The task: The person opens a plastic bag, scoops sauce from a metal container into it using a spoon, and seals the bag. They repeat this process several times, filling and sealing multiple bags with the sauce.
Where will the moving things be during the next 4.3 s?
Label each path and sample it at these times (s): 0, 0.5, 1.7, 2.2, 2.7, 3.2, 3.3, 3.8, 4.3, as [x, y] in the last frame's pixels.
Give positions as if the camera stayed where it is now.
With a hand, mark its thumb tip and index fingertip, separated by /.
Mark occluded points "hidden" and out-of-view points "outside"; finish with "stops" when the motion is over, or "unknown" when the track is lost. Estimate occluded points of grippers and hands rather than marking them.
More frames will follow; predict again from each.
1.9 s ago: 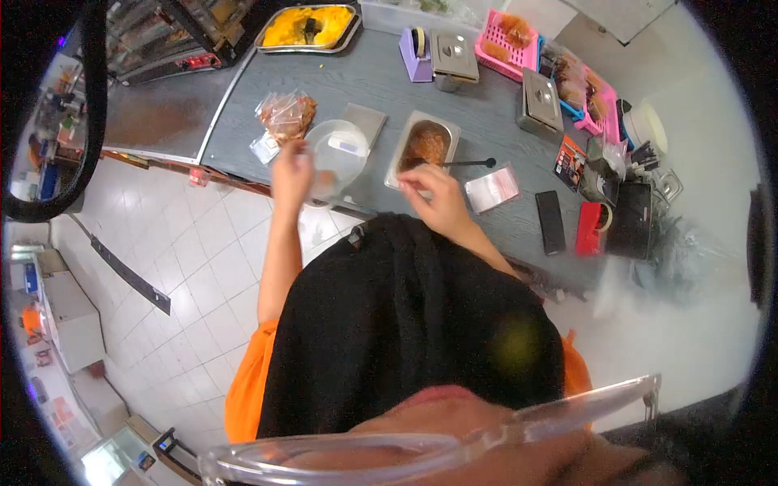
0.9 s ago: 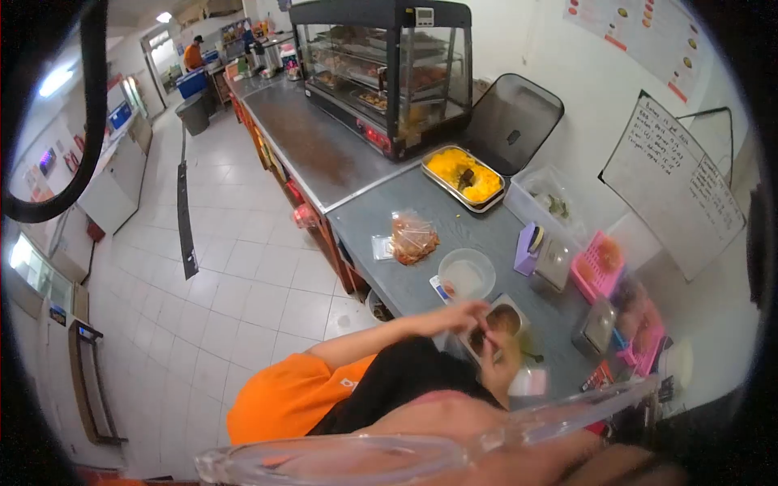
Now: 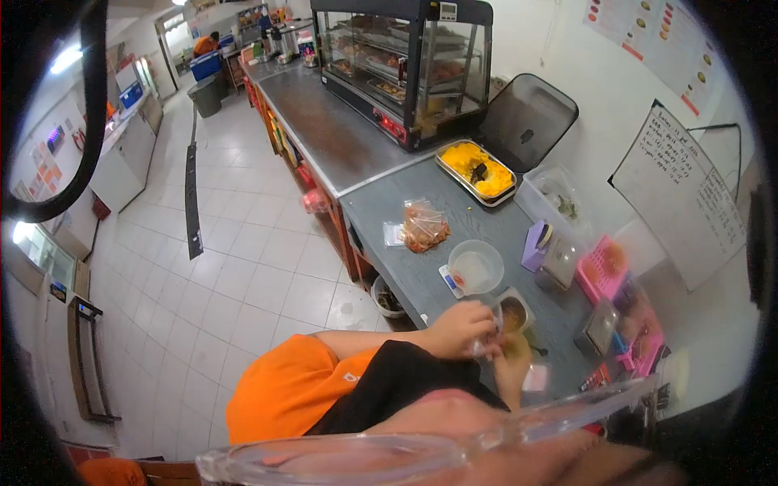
black long-handled spoon: [535, 349] [535, 349] [528, 316] [515, 333] [527, 349] [537, 350] [543, 346] [557, 338] [580, 305]
small clear zip bag: [489, 334] [493, 342] [466, 328] [465, 333] [463, 323] [481, 315] [486, 314] [489, 302] [517, 313]
left hand: [491, 341]/[489, 327] [478, 344]/[481, 335] [457, 344]/[465, 317] [455, 348]/[468, 322] [458, 340]/[466, 312] [474, 334]/[476, 305] [481, 336]/[481, 306] [490, 317]/[486, 291] [507, 328]/[507, 304]
right hand: [492, 344]/[498, 343] [503, 347]/[505, 354] [512, 330]/[516, 321] [500, 338]/[499, 339] [529, 356]/[520, 353] [539, 356]/[532, 353] [547, 353]/[539, 351] [561, 346]/[553, 342] [566, 298]/[557, 300]

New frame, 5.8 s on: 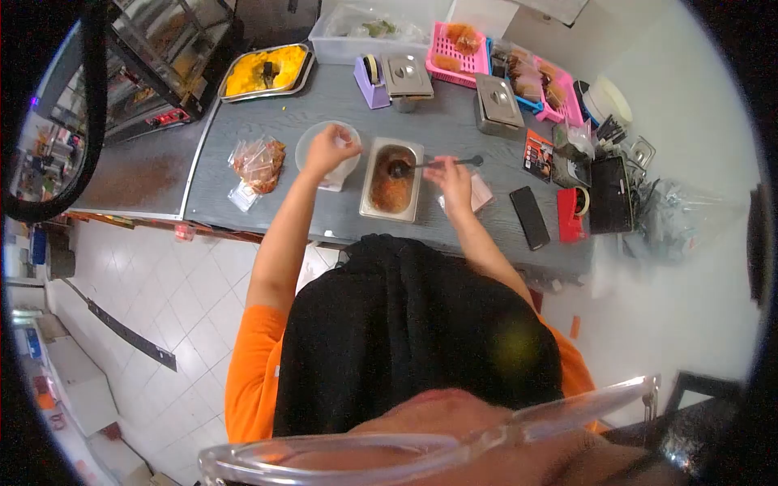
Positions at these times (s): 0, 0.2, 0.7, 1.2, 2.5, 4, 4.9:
black long-handled spoon: [435, 164] [423, 174] stops
small clear zip bag: hidden hidden [314, 170] [362, 190] [257, 174] hidden hidden
small clear zip bag: [344, 142] [344, 142] [350, 142] [350, 142] [341, 141] [317, 203] [274, 182]
left hand: [360, 150]/[346, 137] [342, 151]/[332, 129] [313, 170]/[311, 163] [344, 177]/[341, 173] [297, 175]/[282, 161] [297, 194]/[301, 199] [242, 178]/[231, 179]
right hand: [452, 156]/[438, 157] [441, 169]/[433, 169] [422, 172]/[432, 153] [368, 171]/[360, 169] [336, 144]/[329, 118] [306, 191]/[304, 191] [335, 181]/[325, 181]

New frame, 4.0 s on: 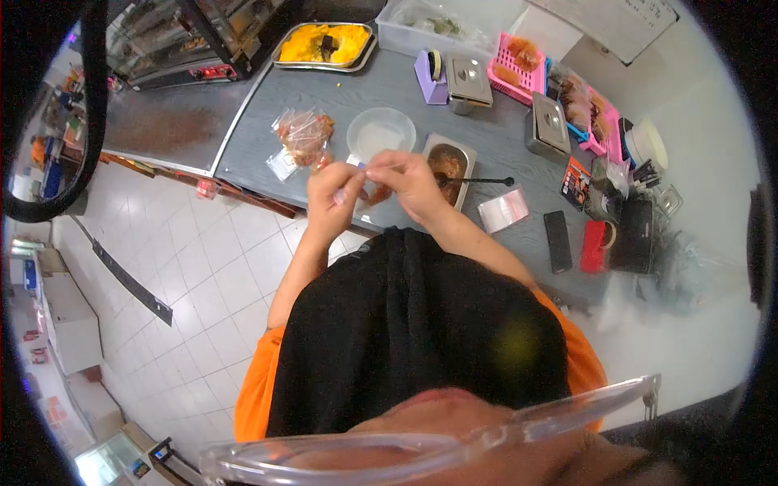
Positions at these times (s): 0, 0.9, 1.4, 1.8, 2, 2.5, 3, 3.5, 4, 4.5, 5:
black long-handled spoon: [474, 180] [474, 180] [474, 180] [474, 180] [474, 180] [474, 180] [470, 180] [455, 199] [471, 198] [490, 183] [518, 167]
small clear zip bag: [371, 187] [317, 157] stops
small clear zip bag: hidden [283, 154] [403, 224] [430, 190] [424, 200] [426, 213] [395, 194] [395, 220] [395, 220] [404, 197] [437, 166]
left hand: [360, 175]/[362, 181] [288, 146]/[276, 144] [412, 215]/[433, 183] [437, 201]/[433, 192] [437, 203]/[434, 197] [435, 215]/[432, 208] [422, 211]/[410, 172] [416, 234]/[405, 199] [417, 235]/[407, 201] [423, 213]/[415, 176] [454, 187]/[439, 149]
right hand: [371, 175]/[368, 173] [393, 170]/[382, 167] [419, 211]/[415, 202] [444, 207]/[449, 201] [445, 210]/[446, 206] [443, 215]/[443, 196] [490, 180]/[501, 180] [452, 200]/[449, 200] [480, 192]/[472, 191] [505, 183]/[496, 181] [526, 162]/[516, 159]

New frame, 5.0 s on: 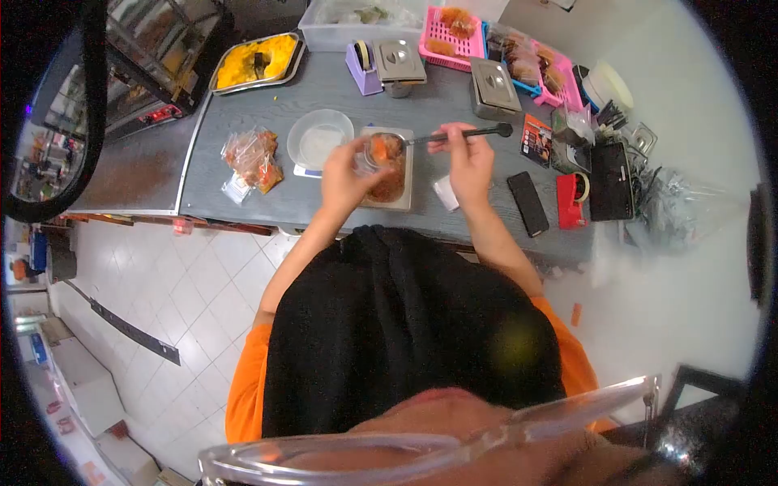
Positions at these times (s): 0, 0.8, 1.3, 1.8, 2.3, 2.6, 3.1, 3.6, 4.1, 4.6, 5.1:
black long-handled spoon: [447, 136] [415, 165] [419, 167] [410, 166] [410, 166] [410, 166] [410, 166] [410, 166] [400, 170] [401, 201] [396, 201]
small clear zip bag: [376, 156] [369, 153] [319, 154] stops
small clear zip bag: hidden hidden hidden [371, 206] [368, 176] [367, 190] [369, 187] [337, 198] [349, 222] [342, 223] [336, 227]
left hand: [391, 173]/[366, 139] [383, 158]/[364, 128] [321, 154]/[297, 143] [374, 205]/[375, 165] [383, 207]/[371, 198] [375, 204]/[369, 199] [370, 205]/[359, 210] [356, 209]/[341, 175] [363, 236]/[346, 201] [358, 233]/[342, 202] [353, 233]/[338, 207]
right hand: [455, 129]/[445, 129] [408, 173]/[408, 165] [434, 162]/[428, 160] [374, 199]/[374, 193] [384, 193]/[385, 189] [382, 195]/[386, 195] [381, 195]/[373, 187] [427, 177]/[449, 168] [409, 175]/[403, 169] [417, 224]/[410, 217] [416, 221]/[409, 215]

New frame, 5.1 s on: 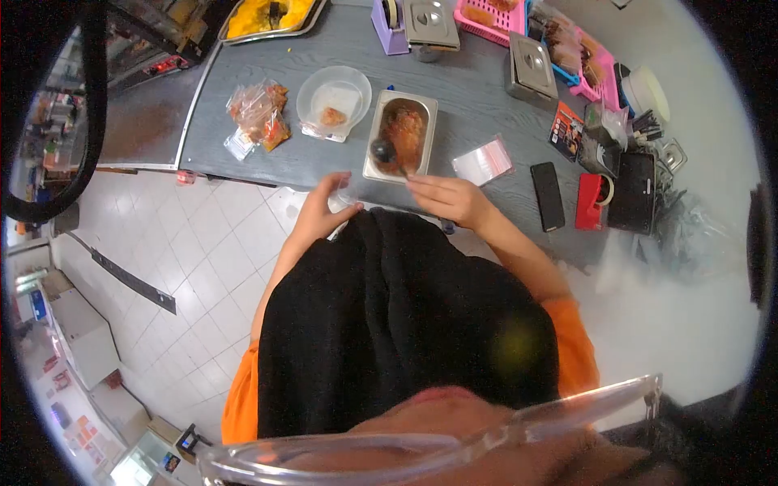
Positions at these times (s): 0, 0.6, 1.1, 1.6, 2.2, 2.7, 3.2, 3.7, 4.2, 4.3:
black long-handled spoon: [411, 182] [404, 165] [426, 152] [445, 157] [467, 140] [444, 177] [440, 174] [422, 163] [422, 155] [414, 164]
small clear zip bag: [342, 198] [366, 194] [366, 192] [362, 191] [367, 155] [392, 127] [391, 125] [336, 162] [349, 173] [348, 174]
left hand: [360, 207]/[346, 176] [378, 210]/[364, 173] [379, 211]/[367, 173] [377, 208]/[365, 169] [386, 167]/[373, 142] [405, 139]/[382, 111] [401, 137]/[382, 109] [357, 171]/[339, 149] [366, 183]/[352, 163] [366, 182]/[352, 163]
right hand: [430, 204]/[423, 196] [409, 177]/[395, 165] [430, 150]/[427, 147] [461, 153]/[458, 151] [485, 134]/[483, 129] [443, 161]/[443, 155] [440, 168]/[441, 162] [426, 154]/[426, 150] [435, 148]/[435, 143] [416, 162]/[415, 156]

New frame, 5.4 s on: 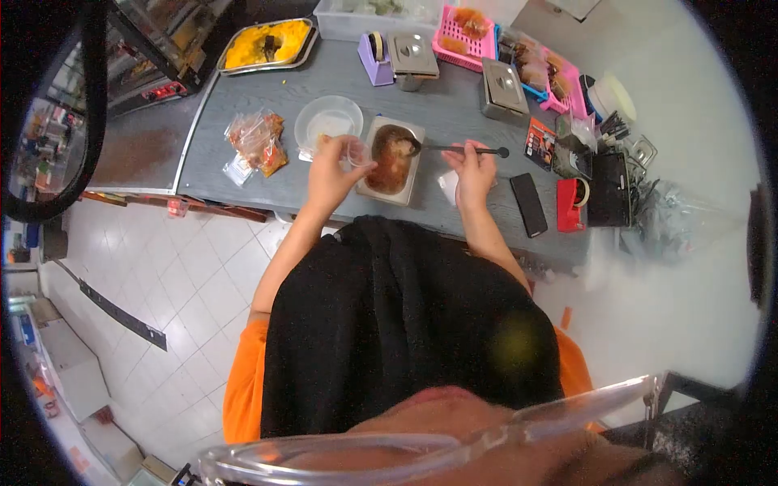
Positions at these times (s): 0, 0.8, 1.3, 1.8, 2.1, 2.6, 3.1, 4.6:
black long-handled spoon: [455, 148] [424, 156] [439, 145] [426, 151] stops
small clear zip bag: [322, 143] [322, 143] [325, 143] [327, 142] [338, 148] [363, 165] [336, 179] [255, 144]
small clear zip bag: [354, 153] [378, 138] [345, 111] [350, 121] [350, 121] [350, 121] [350, 121] [347, 156]
left hand: [371, 164]/[354, 143] [399, 150]/[380, 130] [362, 117]/[343, 100] [311, 153]/[313, 140] [329, 136]/[328, 132] [342, 146]/[347, 146] [324, 164]/[327, 166] [328, 142]/[333, 145]
right hand: [468, 143]/[466, 142] [428, 160]/[429, 157] [461, 148]/[455, 145] [458, 157]/[478, 146] [370, 154]/[376, 131] [368, 138]/[360, 138] [334, 161]/[331, 158] [351, 130]/[343, 133]

